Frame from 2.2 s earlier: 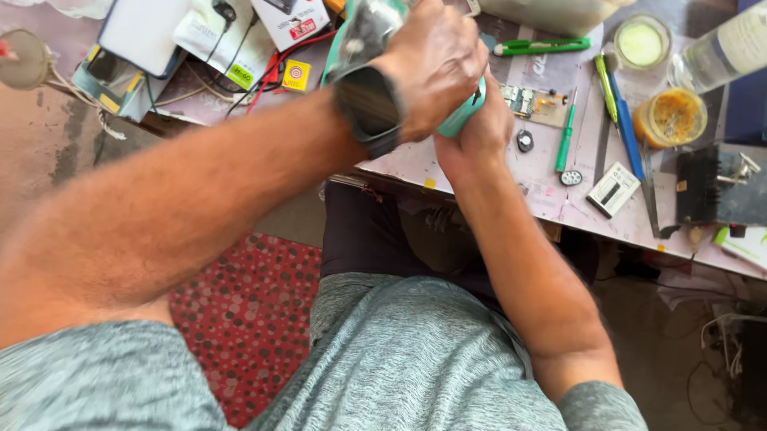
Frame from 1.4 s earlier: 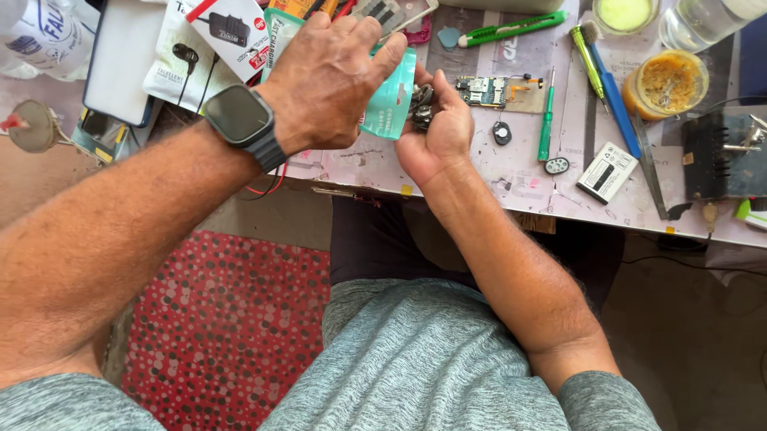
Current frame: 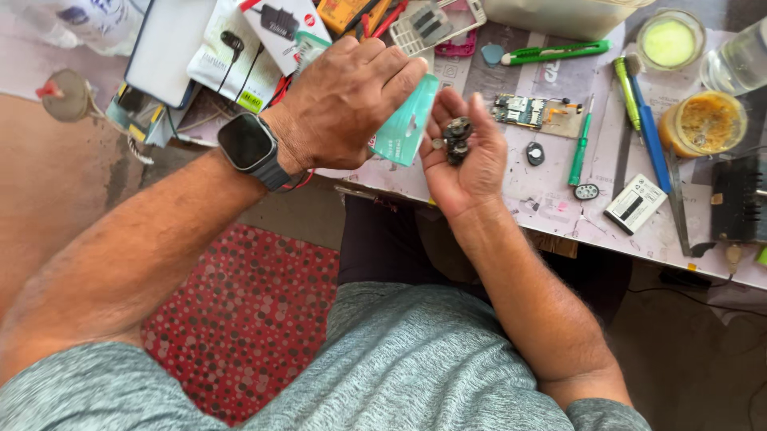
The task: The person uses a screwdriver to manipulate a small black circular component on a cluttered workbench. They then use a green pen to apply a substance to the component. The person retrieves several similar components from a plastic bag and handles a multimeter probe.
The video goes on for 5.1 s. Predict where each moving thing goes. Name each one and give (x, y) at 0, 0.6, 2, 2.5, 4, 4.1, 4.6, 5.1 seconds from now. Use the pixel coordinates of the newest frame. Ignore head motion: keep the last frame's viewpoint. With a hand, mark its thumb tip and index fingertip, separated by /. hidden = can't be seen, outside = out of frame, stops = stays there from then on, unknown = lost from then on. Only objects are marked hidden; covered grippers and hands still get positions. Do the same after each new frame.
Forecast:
teal plastic pouch: (386, 105) (440, 79) (290, 108) (270, 119) (317, 96) (314, 97) (309, 105) (289, 109)
bunch of small black components: (457, 139) (458, 126) (401, 132) (416, 149) stops
left hand: (385, 120)/(422, 60) (399, 111)/(436, 58) (312, 121)/(332, 53) (310, 127)/(328, 55) (332, 111)/(366, 51) (331, 110)/(365, 50) (351, 107)/(363, 57) (342, 102)/(352, 53)
right hand: (484, 92)/(447, 89) (491, 86)/(468, 72) (391, 140)/(394, 111) (429, 104)/(423, 99) (408, 125)/(400, 112) (411, 124)/(401, 111) (425, 117)/(412, 101) (406, 121)/(403, 102)

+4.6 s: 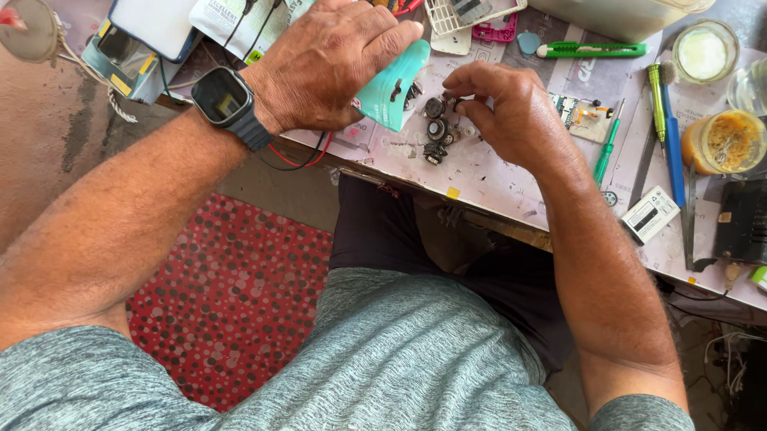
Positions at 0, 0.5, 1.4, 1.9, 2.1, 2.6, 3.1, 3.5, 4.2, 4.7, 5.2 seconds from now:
teal plastic pouch: (378, 81) (355, 84) (353, 106) (350, 130) (350, 130) (350, 130) (350, 130) (350, 130) (350, 130) (369, 118) (305, 136)
black oval speaker: (453, 105) (437, 97) (442, 85) (453, 77) (449, 65) (438, 62) (454, 73) (515, 115) (545, 194) (537, 205) (529, 217)
left hand: (384, 86)/(409, 30) (376, 80)/(397, 24) (350, 136)/(394, 47) (448, 55)/(451, 32) (437, 42)/(448, 25) (431, 40)/(432, 23) (443, 52)/(447, 38) (463, 65)/(489, 38) (375, 155)/(433, 80) (384, 141)/(442, 64) (380, 130)/(410, 32)
right hand: (461, 104)/(449, 85) (439, 106)/(437, 86) (445, 92)/(444, 81) (452, 83)/(454, 78) (445, 93)/(448, 84) (451, 63)/(448, 47) (484, 57)/(473, 39) (524, 111)/(523, 92) (559, 185)/(559, 173) (451, 176)/(474, 115) (477, 160)/(494, 119)

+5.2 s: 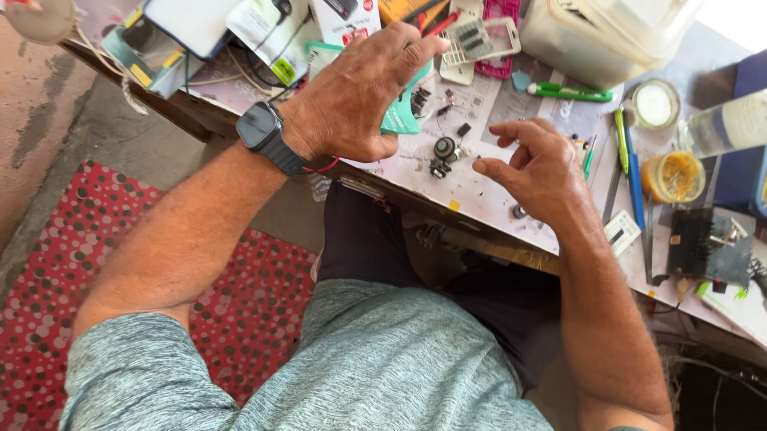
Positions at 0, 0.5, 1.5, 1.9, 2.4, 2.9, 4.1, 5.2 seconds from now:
teal plastic pouch: (389, 93) (421, 88) (424, 85) (428, 90) (403, 95) (395, 82) (386, 82) (437, 86)
bunch of small black components: (445, 154) (449, 142) (455, 154) (469, 135) hidden hidden hidden hidden
left hand: (392, 129)/(438, 39) (432, 116)/(402, 21) (437, 121)/(410, 9) (433, 120)/(412, 8) (435, 127)/(419, 13) (421, 117)/(399, 6) (421, 115)/(384, 3) (432, 116)/(428, 31)
right hand: (477, 166)/(493, 130) (436, 167)/(457, 123) (476, 121)/(483, 96) (464, 145)/(460, 118) (485, 68)/(486, 42) (436, 120)/(436, 102) (423, 120)/(415, 107) (463, 163)/(454, 139)

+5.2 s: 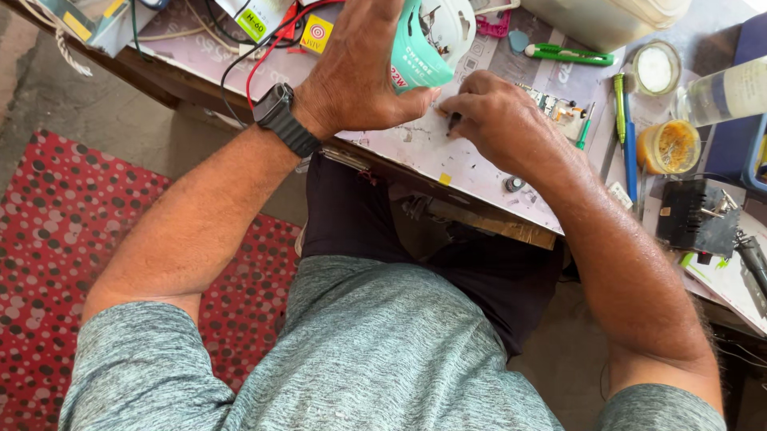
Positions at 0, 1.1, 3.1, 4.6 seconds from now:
teal plastic pouch: (429, 42) (424, 58) (437, 60) outside
left hand: (419, 85)/outside (431, 106)/outside (433, 95)/(426, 35) (678, 187)/(699, 107)
right hand: (451, 135)/(441, 110) (459, 45)/(455, 19) unknown

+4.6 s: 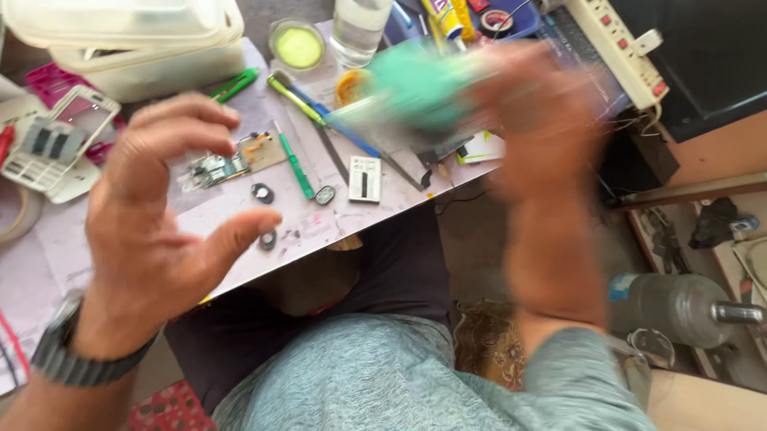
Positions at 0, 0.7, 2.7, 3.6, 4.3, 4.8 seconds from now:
teal plastic pouch: (407, 90) (521, 29) hidden hidden hidden hidden
red multimeter probe: (5, 141) hidden outside outside outside outside
black multimeter probe: hidden hidden hidden outside (29, 342) (31, 335)
left hand: (274, 217)/(217, 154) (265, 211)/(242, 178) unknown
right hand: (477, 86)/(490, 66) outside (6, 189)/outside (6, 195)/outside (126, 344)/(136, 339) (114, 329)/(85, 328)

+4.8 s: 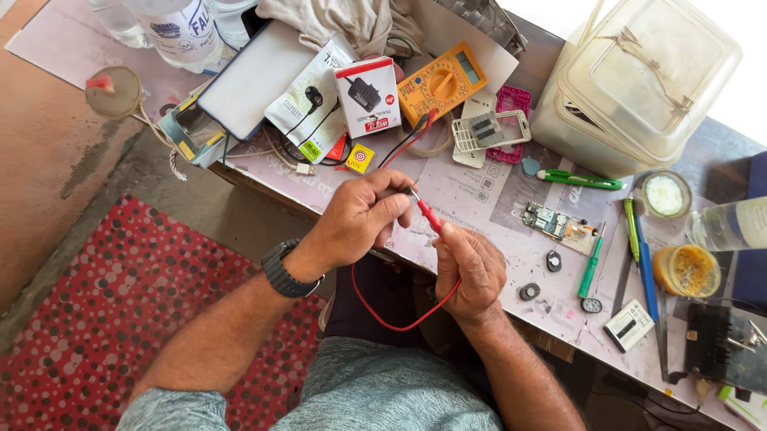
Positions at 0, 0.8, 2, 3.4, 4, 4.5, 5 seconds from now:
black oval speaker: (529, 291) (529, 291) (529, 291) (512, 260) (503, 252) (519, 243) (490, 213)
red multimeter probe: (430, 217) (434, 208) (436, 206) (537, 255) (571, 249) (546, 235) (533, 207)
black multimeter probe: (397, 194) (406, 191) (405, 191) (503, 209) (499, 200) (487, 183) (478, 179)
left hand: (402, 198)/(413, 192) (409, 200)/(422, 190) (403, 200)/(421, 185) (489, 232)/(502, 225) (483, 215)/(498, 211) (482, 189)/(503, 179) (486, 213)/(493, 205)
right hand: (439, 237)/(445, 224) (444, 231)/(451, 217) (442, 224)/(448, 213) (502, 267)/(521, 263) (525, 262)/(549, 259) (509, 246)/(530, 246) (492, 226)/(520, 223)

